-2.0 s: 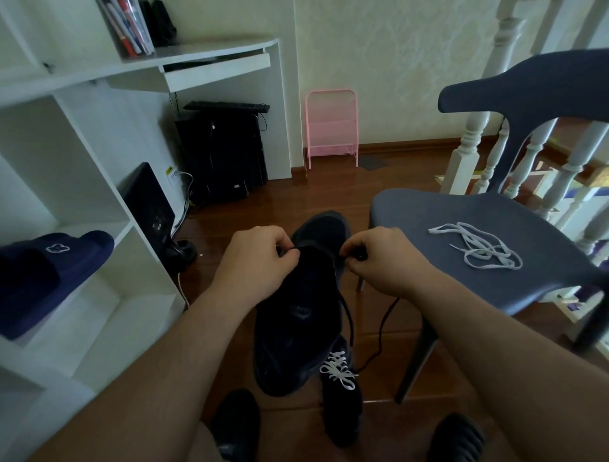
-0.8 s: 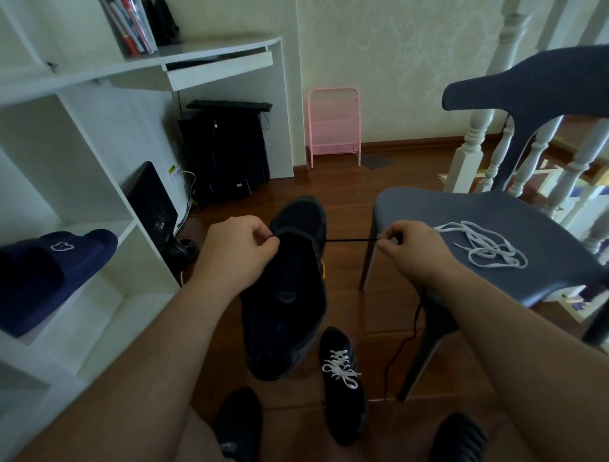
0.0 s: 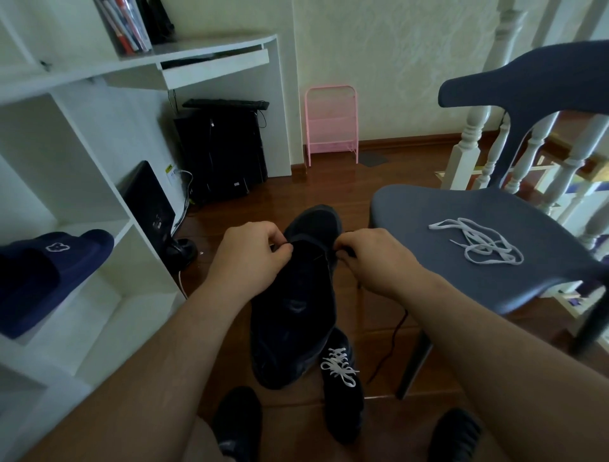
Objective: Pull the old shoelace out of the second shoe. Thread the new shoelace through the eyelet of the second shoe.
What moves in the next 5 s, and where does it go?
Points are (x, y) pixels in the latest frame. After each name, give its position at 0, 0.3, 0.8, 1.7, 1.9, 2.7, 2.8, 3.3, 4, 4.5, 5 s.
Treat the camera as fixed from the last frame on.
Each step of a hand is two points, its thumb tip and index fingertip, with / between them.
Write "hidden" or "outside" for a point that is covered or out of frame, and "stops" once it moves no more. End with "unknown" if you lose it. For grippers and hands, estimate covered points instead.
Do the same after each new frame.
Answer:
black sneaker: (295, 299) (285, 309) (296, 399) (285, 416) stops
black shoelace: (398, 329) (409, 298) (364, 305) (353, 243) (354, 258) (351, 262) (345, 252) (332, 263) (299, 262) hidden hidden
left hand: (292, 243)/(287, 247) (284, 252)/(278, 257) (271, 360)/(272, 360) (369, 287)/(376, 292) (338, 218)/(347, 212) (334, 252)/(332, 244) (322, 246)/(324, 237) (326, 252)/(346, 251) (292, 233)/(307, 244) (286, 236)/(282, 236) (346, 262)/(353, 263)
right hand: (340, 248)/(335, 252) (368, 236)/(367, 247) (339, 241)/(338, 254) (392, 189)/(381, 198) (346, 230)/(336, 247) (341, 250)/(342, 247) (353, 242)/(353, 243) (321, 219)/(314, 226) (302, 238)/(301, 228) (325, 243)/(324, 245) (444, 248)/(447, 226)

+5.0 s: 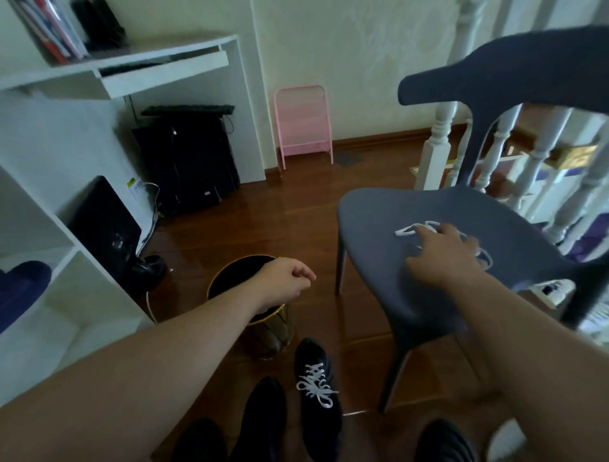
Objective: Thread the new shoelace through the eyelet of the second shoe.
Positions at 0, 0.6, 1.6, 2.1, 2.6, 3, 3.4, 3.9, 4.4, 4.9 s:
black sneaker: (262, 424) (262, 424) (262, 424) (262, 424) (259, 433) (271, 435) (249, 359) (286, 331) (254, 304) (257, 285)
white shoelace: (447, 238) (365, 273) (285, 350) (289, 358) (299, 363) (311, 359) (318, 372) (323, 410) (307, 408) (305, 412)
left hand: (308, 279)/(316, 280) (374, 284)/(370, 263) (257, 260)/(267, 268) (289, 279)/(299, 289) outside (268, 409)/(256, 416) (247, 327)/(257, 321) (256, 283)/(252, 261) (274, 298)/(231, 258) (291, 299)/(272, 288)
right hand: (410, 258)/(413, 233) (366, 276)/(361, 281) (308, 279)/(291, 267) (281, 273)/(273, 282) (278, 313)/(289, 325) (293, 317)/(294, 330) (299, 305)/(301, 325) (286, 275)/(286, 279) (270, 270)/(263, 274) (274, 264)/(264, 267)

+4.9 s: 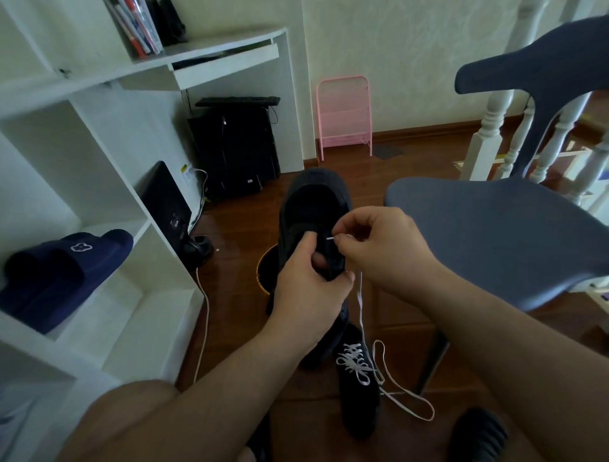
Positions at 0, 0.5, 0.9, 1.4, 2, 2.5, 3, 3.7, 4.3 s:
black sneaker: (317, 257) (324, 263) (313, 252) (320, 251) (332, 262) (335, 274) (339, 277) (345, 286) (336, 284)
white shoelace: (376, 352) (374, 351) (373, 352) (375, 355) (377, 359) (377, 367) stops
left hand: (354, 266)/(340, 255) (325, 247)/(346, 234) (319, 250)/(339, 258) (319, 246)/(340, 247) (334, 252)/(356, 232) (335, 251)/(343, 245) (325, 247)/(332, 235) (324, 242)/(323, 220) (326, 238)/(328, 226)
right hand: (342, 234)/(334, 235) (347, 236)/(336, 237) (325, 253)/(338, 240) (327, 274)/(326, 230) (353, 234)/(362, 223) (372, 234)/(341, 221) (368, 241)/(342, 226) (347, 233)/(345, 245) (343, 230)/(340, 236)

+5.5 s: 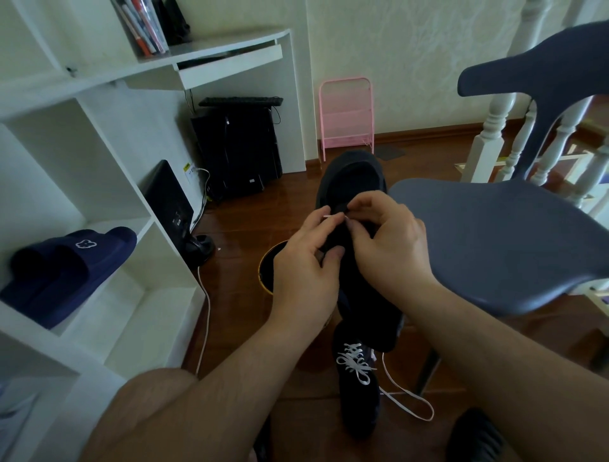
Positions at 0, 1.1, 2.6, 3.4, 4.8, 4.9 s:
black sneaker: (354, 262) (356, 281) (344, 245) (361, 217) (344, 204) (340, 202)
white shoelace: (388, 371) (322, 235) (303, 227) (306, 212) (302, 189) (298, 192)
left hand: (338, 249)/(339, 209) (232, 206)/(230, 196) (291, 213)/(289, 213) (276, 248)/(277, 269) (278, 211)/(278, 223) (283, 211)/(286, 225)
right hand: (350, 219)/(346, 205) (385, 246)/(386, 255) (369, 198)/(371, 205) (390, 176)/(390, 191) (373, 157)/(374, 175) (369, 157)/(371, 178)

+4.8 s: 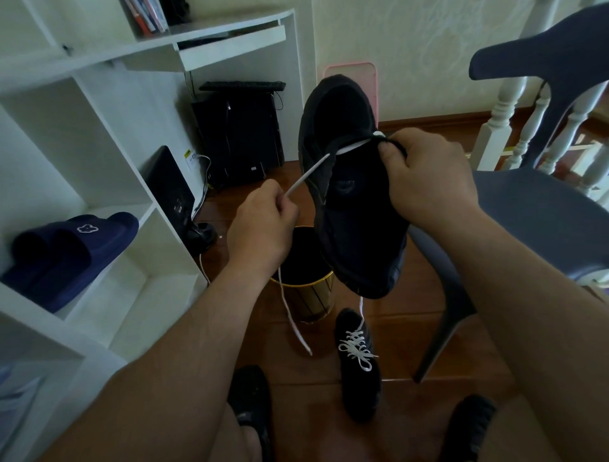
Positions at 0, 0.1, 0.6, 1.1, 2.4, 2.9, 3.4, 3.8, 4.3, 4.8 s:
black sneaker: (352, 189) (348, 186) (352, 181) (352, 202) (266, 184) (312, 268) (358, 298) (358, 287) (348, 279) (351, 296)
white shoelace: (309, 173) (304, 176) (313, 162) (311, 192) (317, 185) (362, 263) (347, 246) (347, 241) (376, 228) (328, 258)
left hand: (283, 196)/(284, 208) (290, 196)/(293, 210) (311, 179)/(316, 178) (336, 244)/(325, 209) (221, 183)/(227, 184) (271, 248)/(300, 250) (371, 276)/(350, 274) (353, 251)/(336, 272) (333, 239)/(323, 259) (331, 251)/(332, 268)
right hand: (384, 138)/(384, 159) (381, 139)/(381, 161) (386, 139)/(387, 161) (383, 158)/(383, 177) (404, 307)/(405, 307) (365, 215)/(361, 211) (349, 233)/(344, 210) (355, 248)/(341, 225) (434, 216)/(419, 209) (327, 259)/(314, 243)

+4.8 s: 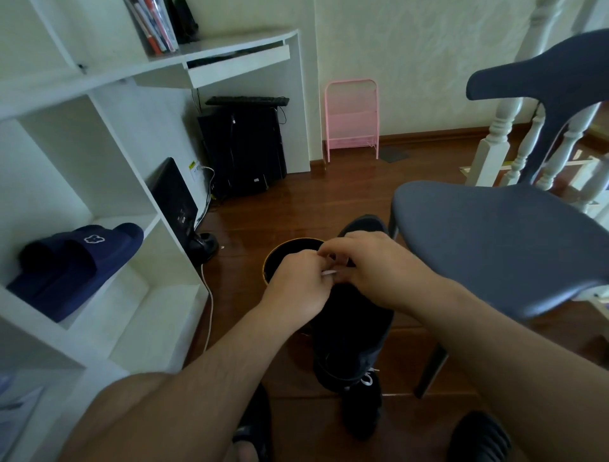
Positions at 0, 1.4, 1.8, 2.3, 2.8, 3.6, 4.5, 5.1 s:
black sneaker: (352, 310) (335, 309) (346, 304) (364, 299) (362, 293) (343, 252) (357, 261) (369, 257)
white shoelace: (330, 271) (396, 309) (410, 314) (345, 239) (344, 232) (339, 217) (338, 234) (329, 237)
left hand: (333, 265)/(334, 282) (316, 259)/(332, 257) (324, 257)/(341, 258) (348, 268)/(347, 259) (343, 255)/(341, 240) (316, 237)/(315, 203) (339, 240)/(330, 239) (310, 239)/(309, 234)
right hand: (329, 273)/(316, 256) (350, 242)/(355, 247) (346, 236)/(350, 239) (347, 238)/(351, 240) (348, 233)/(357, 232) (376, 239)/(386, 252) (374, 220)/(370, 218) (392, 214)/(398, 226)

